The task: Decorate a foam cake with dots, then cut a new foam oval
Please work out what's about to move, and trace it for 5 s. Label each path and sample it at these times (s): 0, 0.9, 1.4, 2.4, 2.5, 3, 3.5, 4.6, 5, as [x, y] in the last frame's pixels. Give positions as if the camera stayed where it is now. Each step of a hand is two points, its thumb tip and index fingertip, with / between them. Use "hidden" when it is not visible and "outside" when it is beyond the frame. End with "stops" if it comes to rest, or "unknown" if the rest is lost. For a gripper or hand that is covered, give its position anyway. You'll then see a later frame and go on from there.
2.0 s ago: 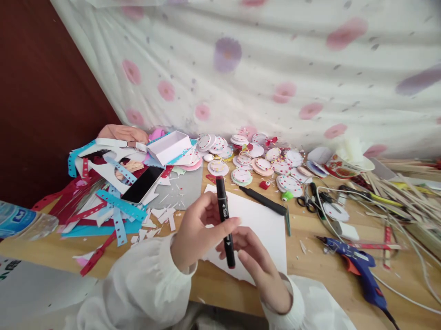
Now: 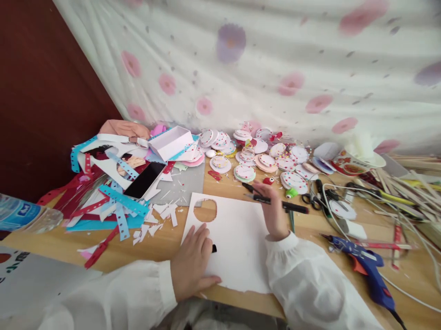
black marker with red end: [277, 203] [278, 200] [271, 204] [257, 202] [260, 202] [259, 203] [260, 204] [258, 204] [256, 204]
white foam sheet with oval hole: [231, 242] [224, 234] stops
left hand: [220, 278]/[212, 249] [294, 304]/[290, 284] [296, 305]/[295, 291] [297, 313]/[295, 296] [297, 317]/[296, 299] [295, 307]/[297, 297] [295, 304]/[294, 293] [294, 307]/[294, 296] [294, 309]/[294, 295]
right hand: [271, 188]/[256, 187] [268, 184]/[258, 187] [266, 189]/[256, 190] [240, 193]/[247, 200] [242, 193]/[249, 200] [242, 194]/[249, 200] [244, 194]/[251, 202] [242, 195]/[248, 202] [239, 196]/[246, 202]

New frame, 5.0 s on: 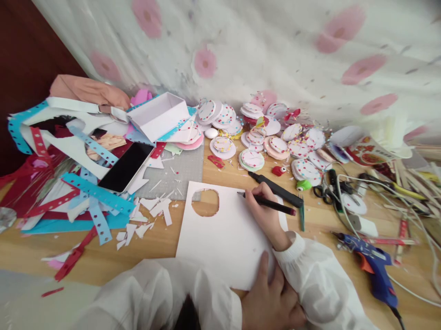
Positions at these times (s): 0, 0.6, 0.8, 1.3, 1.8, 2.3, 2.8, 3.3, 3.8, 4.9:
black marker with red end: [268, 203] [263, 206] [261, 207] [261, 207] [261, 207] [262, 208] [264, 207] [267, 207] [271, 205] [278, 198]
left hand: [302, 314]/[301, 297] [300, 312]/[298, 297] [300, 315]/[298, 297] [302, 311]/[300, 295] [302, 310]/[301, 295] [304, 306]/[303, 293] [302, 308]/[301, 293] [301, 311]/[303, 294] [300, 306]/[296, 291] [300, 304]/[294, 293]
right hand: [247, 191]/[256, 198] [241, 194]/[248, 200] [239, 196]/[246, 201] [238, 198]/[247, 204] [238, 201]/[248, 208] [238, 204]/[248, 210] [241, 207]/[251, 212] [245, 210]/[255, 214] [250, 209]/[261, 213] [262, 203]/[271, 205]

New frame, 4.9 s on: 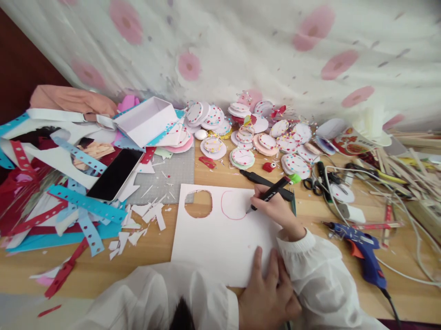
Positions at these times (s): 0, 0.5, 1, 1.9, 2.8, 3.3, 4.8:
black marker with red end: [269, 194] [270, 193] [273, 191] [264, 195] [268, 196] [273, 196] [291, 202]
right hand: [254, 200]/[262, 202] [256, 196]/[263, 199] [256, 194]/[264, 198] [242, 186]/[250, 194] [248, 188]/[256, 196] [252, 189]/[260, 196] [266, 190]/[276, 202]

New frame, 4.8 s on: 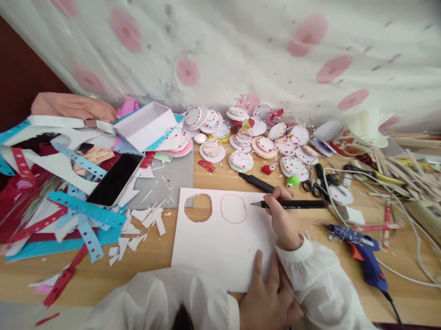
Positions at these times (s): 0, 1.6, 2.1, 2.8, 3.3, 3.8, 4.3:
black marker with red end: [290, 204] [252, 209] [262, 208] [277, 206] [271, 229] [287, 250] [275, 254]
black marker cap: hidden hidden hidden [235, 245] [235, 244] [256, 258] [235, 256]
left hand: [298, 301]/[291, 286] [299, 302]/[296, 288] [297, 303]/[292, 288] [250, 256]/[248, 257] [250, 256]/[247, 256] [271, 273]/[254, 272] [256, 269]/[240, 269]
right hand: [265, 193]/[275, 204] [236, 203]/[242, 206] unknown

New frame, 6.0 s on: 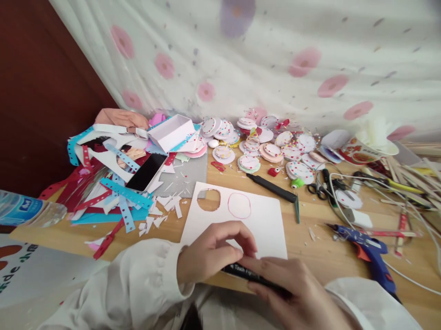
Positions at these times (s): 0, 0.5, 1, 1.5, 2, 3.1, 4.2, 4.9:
black marker with red end: [252, 277] [196, 176] [196, 168] stops
black marker cap: [199, 215] [188, 189] [182, 172] stops
black utility knife: [272, 188] [270, 186] [286, 197] [297, 189] [267, 197] [265, 213] stops
left hand: [245, 254]/[256, 252] [196, 180]/[192, 182] [234, 208]/[230, 187] [230, 192]/[228, 194] [224, 193]/[226, 197] stops
right hand: [250, 283]/[231, 262] [274, 193]/[274, 184] [296, 203]/[282, 195] [296, 182]/[288, 177] [250, 188]/[250, 180] [243, 202]/[241, 195] [242, 203]/[241, 198] [244, 203]/[244, 200]

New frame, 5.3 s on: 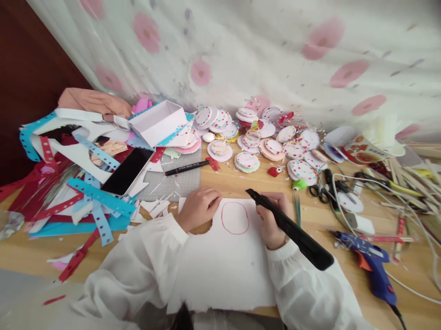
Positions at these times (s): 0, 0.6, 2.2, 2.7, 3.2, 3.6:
white foam sheet with oval hole: [228, 251] [226, 250] [226, 251] [227, 248] [226, 240] [222, 237]
black utility knife: [288, 226] [275, 223] [287, 222] [293, 232] [290, 203] [284, 202]
left hand: [221, 199]/[221, 203] [221, 200]/[217, 203] [222, 200]/[218, 202] [235, 219]/[233, 196] [246, 250]/[245, 210] [245, 241]/[244, 213]
right hand: [259, 205]/[261, 198] [249, 206]/[248, 201] [258, 205]/[257, 201] [267, 212]/[264, 205] [262, 191]/[256, 191] [252, 191]/[253, 189]

